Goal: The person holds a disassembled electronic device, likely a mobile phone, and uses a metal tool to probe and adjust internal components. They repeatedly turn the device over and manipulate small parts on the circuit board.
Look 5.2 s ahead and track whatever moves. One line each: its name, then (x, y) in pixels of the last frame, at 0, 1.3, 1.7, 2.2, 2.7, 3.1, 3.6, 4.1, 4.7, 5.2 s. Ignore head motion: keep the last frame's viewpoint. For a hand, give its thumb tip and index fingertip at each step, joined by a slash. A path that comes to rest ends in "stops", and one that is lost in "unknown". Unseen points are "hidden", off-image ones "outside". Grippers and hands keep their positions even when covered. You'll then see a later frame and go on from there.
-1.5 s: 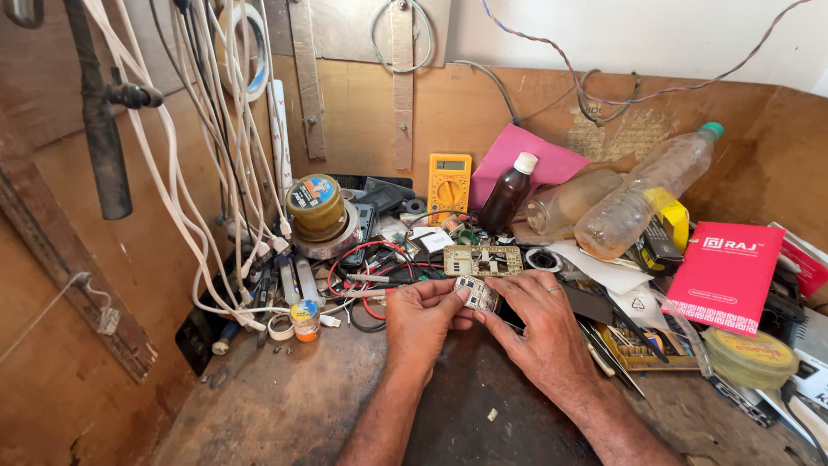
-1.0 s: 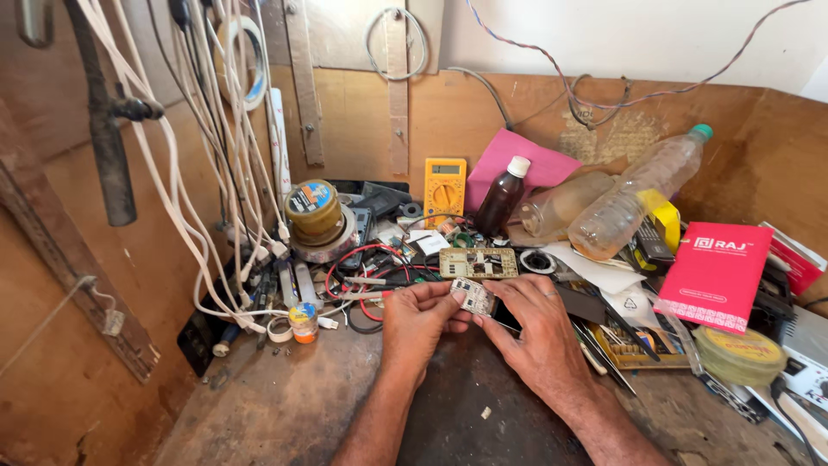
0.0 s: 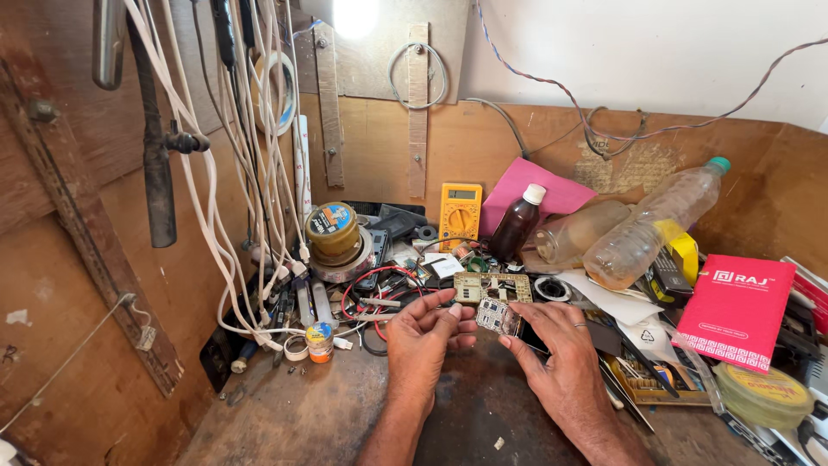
phone circuit board with screen: (510, 324) (553, 296) (554, 295) (561, 297) (567, 294) (563, 296) (561, 296) (546, 300) (508, 320) (463, 321)
gold phone housing frame: (493, 287) (493, 287) (493, 287) (491, 289) (448, 249) (432, 300) (434, 307) (450, 309) (459, 322) (448, 321)
left hand: (456, 306)/(456, 294) (449, 307)/(439, 293) (436, 303)/(436, 298) (461, 291)/(443, 284) (411, 233)/(413, 240) (419, 276)/(428, 272) (431, 300)/(437, 293) (422, 311)/(424, 298) (421, 316)/(424, 294) (419, 322)/(426, 294)
right hand: (505, 343)/(515, 304) (541, 313)/(566, 284) (544, 311)/(568, 283) (548, 309)/(575, 284) (551, 306)/(581, 284) (548, 308)/(577, 286) (547, 308)/(576, 285) (539, 315)/(560, 288) (504, 338)/(515, 300) (466, 342)/(466, 304)

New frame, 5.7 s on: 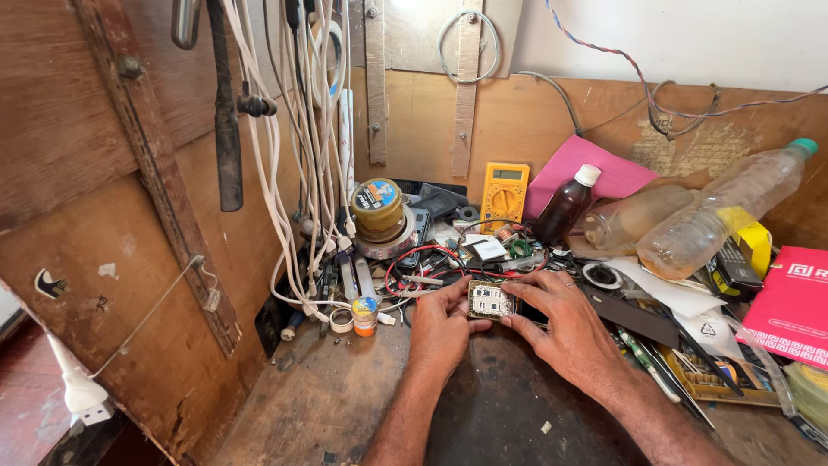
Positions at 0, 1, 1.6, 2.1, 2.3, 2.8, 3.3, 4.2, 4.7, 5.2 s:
phone circuit board with screen: (505, 302) (502, 301) (502, 299) (499, 302) (498, 303) (498, 303) (503, 292) (502, 305) (487, 295) (509, 301)
gold phone housing frame: (492, 303) (494, 304) (496, 302) (496, 305) (496, 306) (496, 307) (504, 292) (505, 304) (487, 296) (509, 302)
left hand: (469, 299)/(470, 276) (471, 301)/(474, 277) (472, 304)/(473, 275) (486, 296)/(479, 286) (482, 298)/(476, 288) (481, 300)/(475, 290) (473, 294)/(470, 286) (494, 312)/(491, 298) (489, 304)/(493, 292) (505, 314)/(509, 297)
right hand: (506, 324)/(506, 286) (504, 323)/(504, 289) (505, 321)/(505, 286) (503, 323)/(501, 288) (502, 325)/(499, 290) (505, 326)/(502, 282) (531, 309)/(547, 266) (536, 312)/(543, 276) (536, 309)/(545, 278) (525, 305)/(541, 271)

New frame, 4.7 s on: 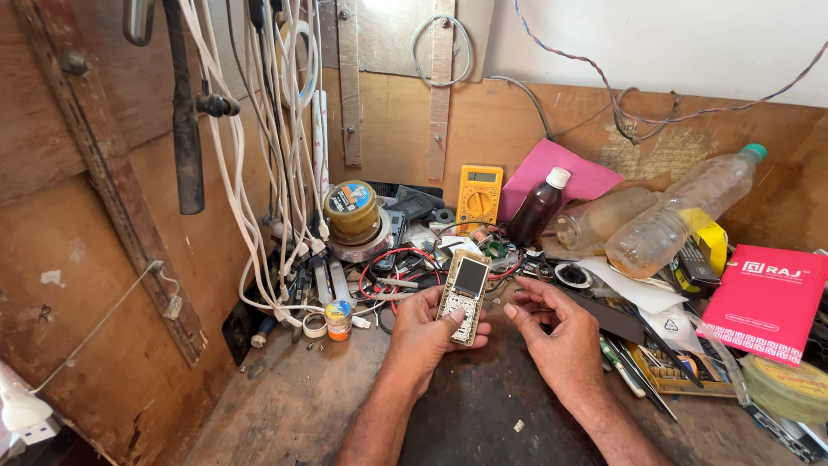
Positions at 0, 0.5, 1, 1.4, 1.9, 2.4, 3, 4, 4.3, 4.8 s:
phone circuit board with screen: (463, 296) (485, 303) (488, 305) (489, 305) (492, 304) (492, 303) (490, 305) (475, 286) (473, 288) (479, 296)
gold phone housing frame: (463, 298) (485, 304) (488, 306) (489, 305) (492, 304) (492, 304) (490, 305) (475, 286) (473, 288) (479, 296)
left hand: (465, 306)/(470, 294) (481, 315)/(485, 298) (485, 319)/(491, 300) (484, 319)/(492, 302) (485, 321)/(491, 298) (485, 319)/(492, 298) (486, 319)/(492, 300) (483, 309)/(481, 294) (478, 303)/(475, 291) (485, 309)/(482, 295)
right hand: (512, 310)/(520, 279) (501, 306)/(516, 272) (495, 309)/(512, 272) (496, 311)/(509, 271) (527, 272)/(522, 263) (515, 263)/(513, 266) (515, 264)/(512, 264) (494, 311)/(493, 304) (494, 309)/(493, 307) (493, 310)/(495, 312)

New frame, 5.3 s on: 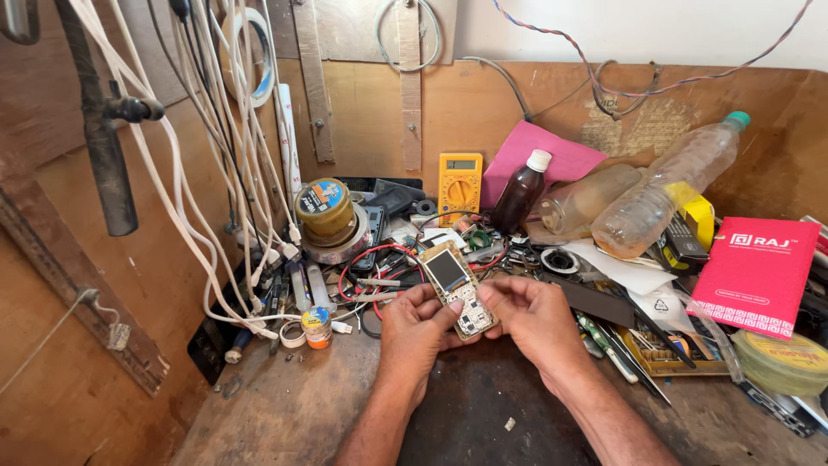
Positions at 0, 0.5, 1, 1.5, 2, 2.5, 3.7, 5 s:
phone circuit board with screen: (455, 289) (455, 293) (461, 297) (473, 303) (473, 304) (470, 303) (454, 292) (449, 286)
gold phone housing frame: (455, 289) (455, 293) (461, 297) (473, 304) (473, 306) (470, 303) (454, 292) (449, 286)
left hand: (458, 301)/(458, 290) (457, 303)/(458, 292) (462, 307)/(461, 289) (474, 319)/(476, 294) (472, 321)/(477, 289) (470, 317)/(472, 292) (462, 306)/(457, 287) (471, 298)/(467, 290)
right hand: (483, 294)/(478, 296) (474, 310)/(473, 306) (481, 297)/(487, 280) (472, 303)/(477, 261) (472, 303)/(476, 264) (490, 284)/(499, 250) (472, 305)/(472, 308) (469, 318)/(474, 321)

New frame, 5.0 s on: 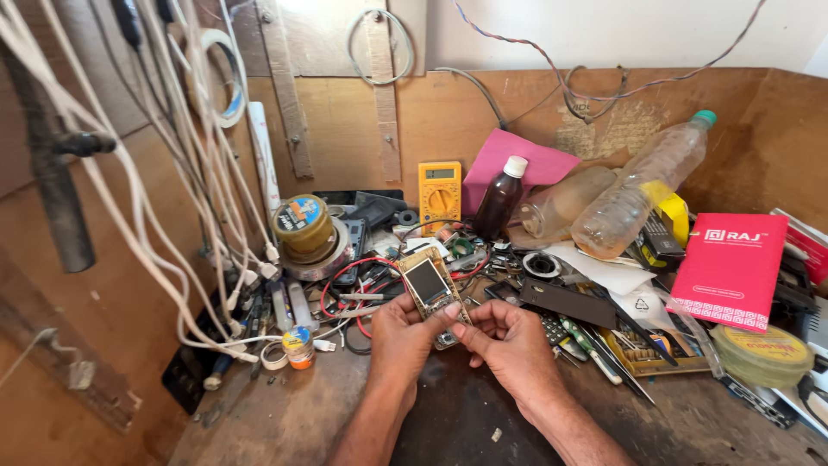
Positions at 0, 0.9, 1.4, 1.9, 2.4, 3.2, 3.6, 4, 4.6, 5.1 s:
phone circuit board with screen: (433, 296) (432, 296) (432, 303) (436, 305) (443, 310) (441, 312) (446, 315) (449, 323) (449, 321) (445, 313)
gold phone housing frame: (433, 296) (434, 298) (435, 303) (439, 305) (443, 310) (441, 312) (446, 315) (449, 323) (451, 321) (445, 314)
metal tweezers: (621, 368) (621, 368) (621, 368) (621, 368) (621, 368) (621, 368) (621, 368) (605, 343) (615, 320) (504, 307)
left hand: (456, 307)/(451, 299) (439, 306)/(442, 292) (436, 310)/(443, 295) (437, 310)/(442, 297) (452, 317)/(447, 288) (446, 319)/(415, 278) (451, 324)/(423, 271) (453, 331)/(429, 274) (453, 329)/(431, 271) (449, 321)/(424, 269)
right hand: (456, 327)/(461, 330) (474, 311)/(463, 325) (468, 315)/(458, 332) (469, 313)/(458, 331) (460, 313)/(457, 317) (473, 317)/(476, 311) (600, 326)/(601, 322) (603, 351)/(611, 345) (622, 324)/(632, 325) (497, 308)/(498, 300)

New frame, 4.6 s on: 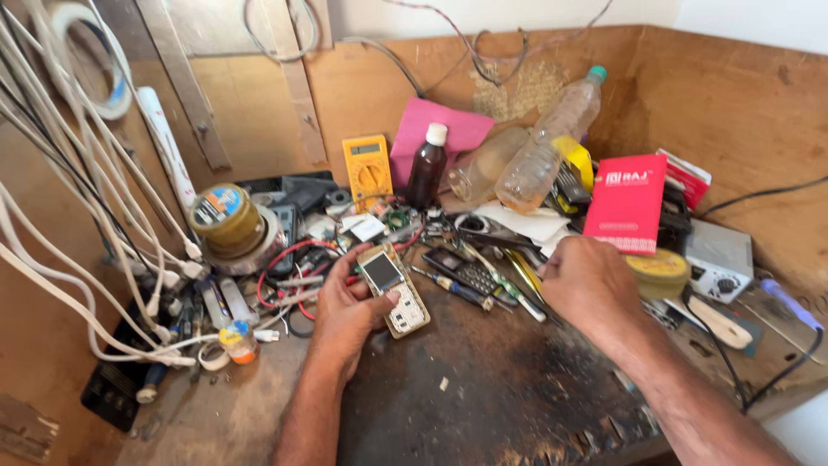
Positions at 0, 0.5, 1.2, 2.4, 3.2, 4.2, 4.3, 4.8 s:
metal tweezers: (533, 263) (431, 256) (411, 271) (406, 271) (400, 275) (407, 274) stops
dark phone back cover: (499, 242) (493, 258) stops
right hand: (546, 268)/(554, 268) (435, 271)/(435, 263) (423, 284)/(424, 284) (420, 284)/(423, 283) (421, 293)/(425, 281) (416, 298)/(420, 291) stops

